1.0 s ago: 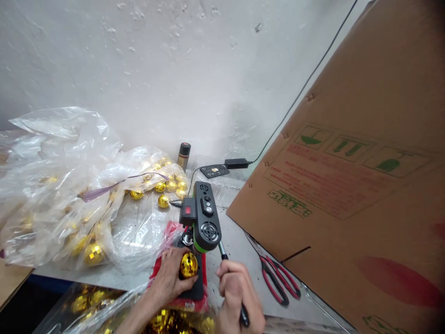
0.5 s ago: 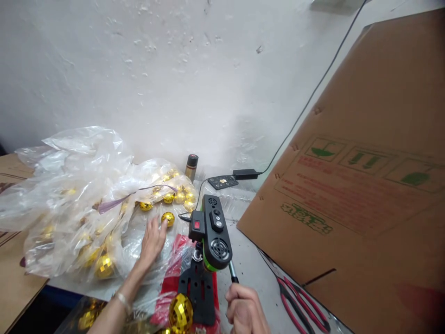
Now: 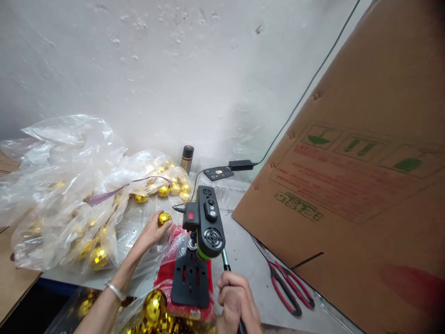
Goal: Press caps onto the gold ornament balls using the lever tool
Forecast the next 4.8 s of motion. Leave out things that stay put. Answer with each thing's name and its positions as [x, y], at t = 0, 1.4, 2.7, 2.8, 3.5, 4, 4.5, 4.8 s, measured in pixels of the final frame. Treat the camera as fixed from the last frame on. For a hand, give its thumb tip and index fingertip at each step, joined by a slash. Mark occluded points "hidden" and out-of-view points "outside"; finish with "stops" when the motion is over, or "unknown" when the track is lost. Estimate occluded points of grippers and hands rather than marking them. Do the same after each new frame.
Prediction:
gold faceted ornament ball: [164, 220] [194, 268] [194, 265] [193, 265] [192, 266] stops
left hand: [170, 221]/[167, 215] [191, 282]/[194, 263] [195, 282]/[196, 263] [195, 282]/[196, 263] [193, 280]/[194, 264] [194, 280]/[195, 263] stops
right hand: [231, 287]/[217, 308] [230, 291]/[218, 304] [232, 300]/[213, 310] [235, 299]/[213, 310] [232, 300]/[212, 311] [232, 299]/[213, 310] [222, 303]/[206, 309] [227, 296]/[213, 305]

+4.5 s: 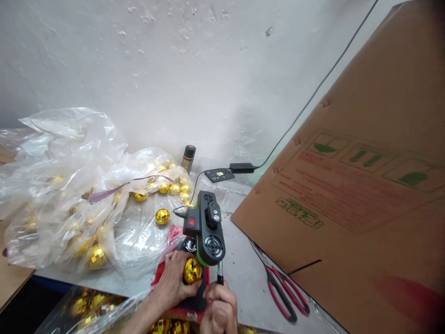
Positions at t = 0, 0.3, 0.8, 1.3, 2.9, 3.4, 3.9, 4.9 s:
gold faceted ornament ball: [162, 217] [162, 217] [162, 217] [165, 223] [191, 273] [192, 272] [191, 272] [188, 278]
left hand: [192, 282]/[193, 264] [192, 282]/[194, 262] [173, 278]/[172, 255] [169, 216]/[167, 217] [190, 284]/[191, 263] [190, 285]/[191, 265] [191, 285]/[192, 265] [186, 293]/[190, 267]

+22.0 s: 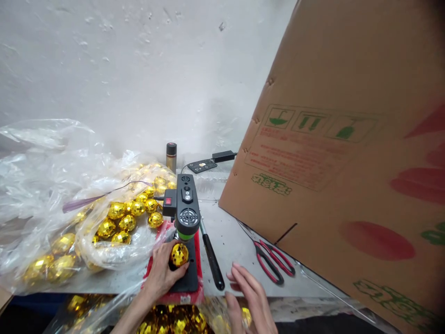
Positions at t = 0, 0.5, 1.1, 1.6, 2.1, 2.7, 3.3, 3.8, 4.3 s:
gold faceted ornament ball: [156, 220] [156, 220] [156, 220] [156, 220] [156, 220] [157, 217] [166, 253] [179, 256] [182, 257]
left hand: [185, 262]/[181, 244] [186, 271]/[185, 253] [184, 273]/[187, 252] [185, 273]/[187, 251] [185, 275]/[185, 248] [159, 214]/[157, 218] [168, 254]/[165, 241] [182, 265]/[179, 246] [186, 267]/[184, 248]
right hand: [226, 286]/[230, 265] [204, 262]/[196, 278] [212, 267]/[194, 282] [209, 269]/[194, 281] [209, 240]/[197, 261] [206, 251]/[197, 271] [206, 234]/[200, 259] [207, 241]/[197, 262] [206, 250]/[197, 269]

